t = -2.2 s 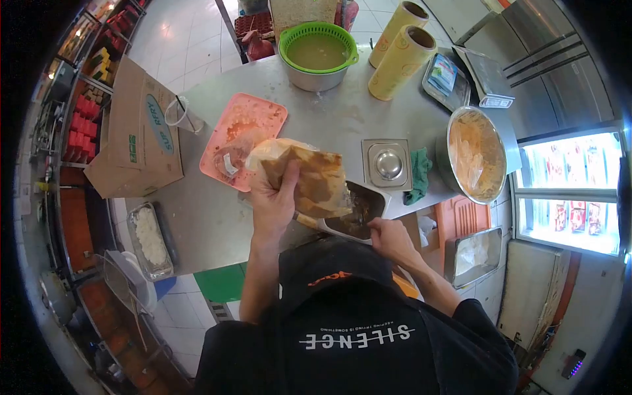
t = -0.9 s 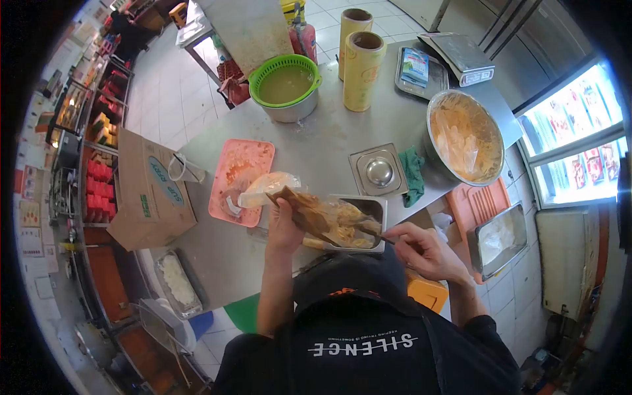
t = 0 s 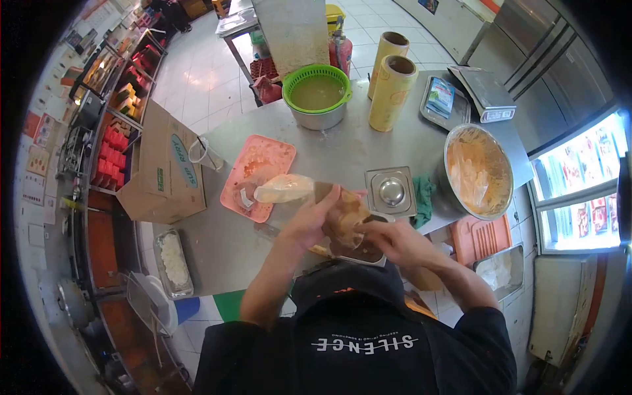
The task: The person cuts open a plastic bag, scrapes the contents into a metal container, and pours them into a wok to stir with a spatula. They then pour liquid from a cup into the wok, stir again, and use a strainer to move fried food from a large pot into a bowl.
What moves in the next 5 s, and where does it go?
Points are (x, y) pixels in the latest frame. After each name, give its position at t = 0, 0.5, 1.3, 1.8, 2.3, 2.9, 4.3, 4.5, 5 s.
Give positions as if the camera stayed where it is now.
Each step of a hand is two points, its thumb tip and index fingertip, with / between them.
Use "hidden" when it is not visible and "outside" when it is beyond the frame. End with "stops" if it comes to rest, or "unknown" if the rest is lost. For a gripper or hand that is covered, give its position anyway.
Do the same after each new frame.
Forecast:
clear plastic bag of brown sauce: (344, 215) (343, 208) (326, 194) (326, 216) (334, 210) (330, 217) (322, 213) (328, 207) (341, 208)
left hand: (335, 183)/(357, 196) (300, 185)/(331, 174) (309, 180)/(315, 175) (319, 199)/(326, 192) (294, 184)/(327, 167) (308, 197)/(319, 195) (288, 157)/(315, 164) (295, 157)/(320, 164) (319, 156)/(342, 166)
right hand: (376, 242)/(361, 223) (376, 229)/(364, 215) (363, 218)/(349, 204) (358, 234)/(342, 227) (371, 228)/(368, 231) (359, 235)/(343, 223) (359, 239)/(355, 238) (365, 239)/(357, 238) (370, 231)/(359, 225)

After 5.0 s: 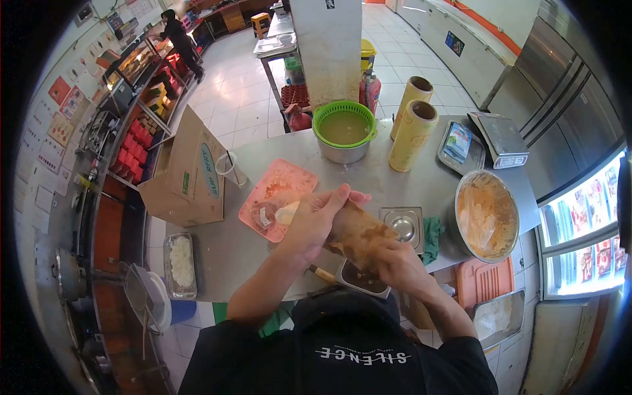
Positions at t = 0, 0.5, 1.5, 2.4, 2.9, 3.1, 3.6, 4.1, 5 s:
clear plastic bag of brown sauce: (357, 235) (358, 212) (357, 226) (354, 228) (343, 216) (344, 219) (343, 224) (347, 224) (350, 235)
metal spoon: hidden (365, 251) hidden (384, 270) (383, 278) (379, 281) (383, 280) (388, 283) (393, 270)
left hand: (344, 187)/(363, 199) (344, 158)/(365, 165) (349, 187)/(360, 205) (335, 190)/(345, 207) (310, 193)/(331, 203) (312, 195)/(334, 205) (309, 204)/(333, 209) (314, 204)/(337, 210) (317, 209)/(346, 202)
right hand: (379, 260)/(370, 254) (376, 258)/(366, 252) (376, 268)/(367, 266) (400, 274)/(386, 272) (396, 293)/(389, 282) (394, 294)/(389, 285) (393, 292)/(392, 287) (399, 289)/(397, 287) (401, 285)/(404, 276)

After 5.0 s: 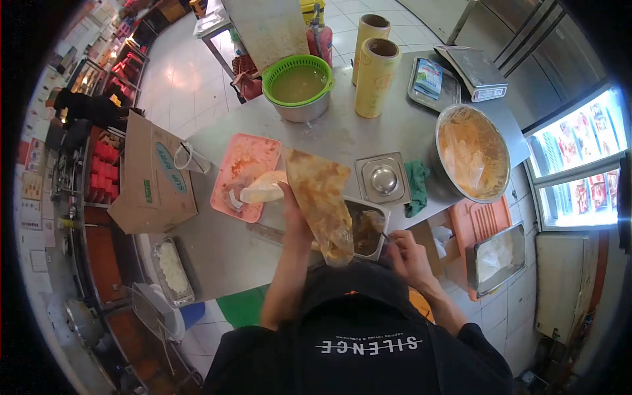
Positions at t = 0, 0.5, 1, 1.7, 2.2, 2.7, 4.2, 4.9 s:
clear plastic bag of brown sauce: (322, 202) (349, 200) (357, 208) (367, 206) (360, 212) (349, 211) (354, 210) (336, 212)
metal spoon: (379, 231) (365, 229) (375, 228) hidden hidden hidden hidden (372, 235)
left hand: (277, 183)/(309, 166) (316, 184)/(339, 178) (332, 185)/(349, 187) (351, 177)/(364, 183) (342, 197)/(353, 197) (331, 194)/(343, 193) (326, 196)/(325, 200) (311, 188)/(325, 188)
right hand: (391, 246)/(393, 236) (398, 247)/(382, 231) (399, 239)/(388, 230) (390, 240)/(379, 236) (378, 232)/(376, 238) (375, 230)/(369, 236) (369, 230)/(358, 229) (388, 241)/(375, 238)

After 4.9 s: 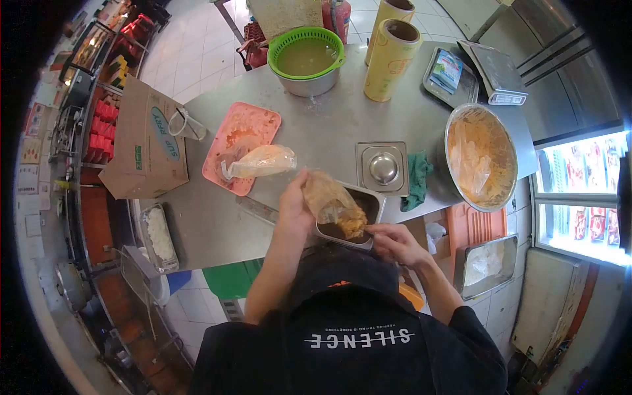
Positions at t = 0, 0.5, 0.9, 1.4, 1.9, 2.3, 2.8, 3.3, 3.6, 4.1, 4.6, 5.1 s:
clear plastic bag of brown sauce: (328, 197) (312, 196) (314, 200) (321, 202) (332, 218) (305, 215) (310, 207) (321, 206) (318, 200) (342, 224) (340, 213) (331, 208)
metal spoon: (361, 228) (367, 228) (374, 230) (375, 230) (362, 245) (372, 234) (374, 235) (363, 236) (350, 221) (365, 227) (367, 215) (352, 228)
left hand: (304, 169)/(319, 171) (278, 170)/(300, 166) (284, 175)/(302, 170) (289, 178)/(313, 175) (295, 201)/(318, 196) (274, 202)/(296, 193) (280, 193)/(302, 183) (290, 195)/(307, 185) (307, 202)/(296, 180) (328, 215)/(324, 203) (335, 176)/(337, 178) (325, 159)/(327, 158)
right hand: (377, 238)/(365, 232) (381, 245)/(374, 231) (385, 241)/(380, 235) (386, 241)/(383, 236) (377, 260)/(377, 252) (386, 246)/(387, 242) (387, 248)/(388, 245) (380, 255)/(379, 245) (364, 246)/(361, 231) (380, 241)/(372, 232) (392, 234)/(378, 219) (380, 241)/(363, 231)

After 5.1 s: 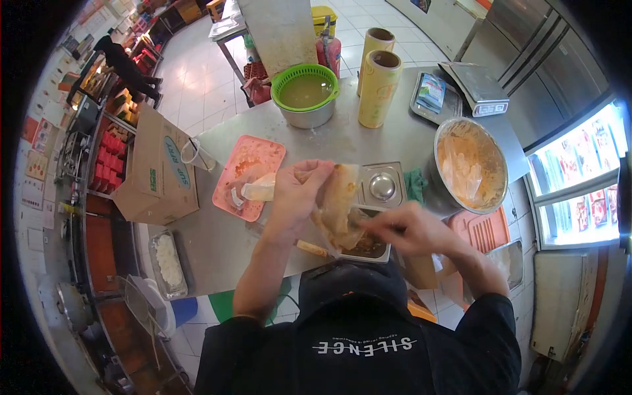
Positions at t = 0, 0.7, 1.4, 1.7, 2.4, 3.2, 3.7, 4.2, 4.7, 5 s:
clear plastic bag of brown sauce: (338, 205) (336, 192) (334, 196) (332, 206) (327, 216) (320, 214) (304, 207) (313, 207) (340, 233) (351, 219)
metal spoon: (357, 223) (365, 181) (366, 187) (346, 192) hidden hidden (334, 235) (340, 217) (357, 243) (356, 248)
left hand: (330, 163)/(332, 164) (315, 161)/(324, 154) (317, 158)/(330, 156) (335, 163)/(346, 166) (315, 175)/(325, 174) (297, 172)/(320, 165) (269, 140)/(299, 138) (282, 144)/(306, 148) (315, 189)/(338, 198) (334, 197)/(347, 191)
right hand: (383, 232)/(368, 225) (385, 200)/(374, 189) (382, 200)/(372, 193) (366, 210)/(353, 196) (353, 217)/(339, 205) (363, 214)/(348, 206) (366, 237)/(355, 236) (371, 220)/(350, 213) (379, 259)/(367, 245) (368, 265)/(362, 253)

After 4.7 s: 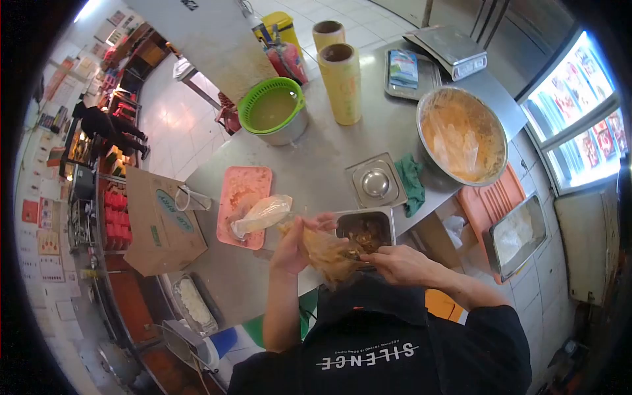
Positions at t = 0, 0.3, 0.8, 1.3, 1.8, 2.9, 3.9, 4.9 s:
clear plastic bag of brown sauce: (329, 255) (340, 235) (324, 253) (345, 187) (337, 188) (320, 216) (259, 360) (280, 363)
metal spoon: (354, 256) (357, 258) (349, 255) hidden hidden (374, 240) hidden hidden
left hand: (293, 217)/(318, 220) (315, 219)/(332, 205) (311, 260)/(316, 257) (315, 186)/(331, 184) (303, 173)/(328, 170) (294, 205)/(318, 199) (247, 372)/(251, 356) (276, 370)/(276, 365)
right hand: (380, 267)/(365, 255) (372, 272)/(364, 261) (363, 271)/(351, 257) (377, 233)/(364, 228) (372, 239)/(367, 240) (397, 254)/(384, 243) (317, 319)/(311, 300) (373, 329)/(373, 323)

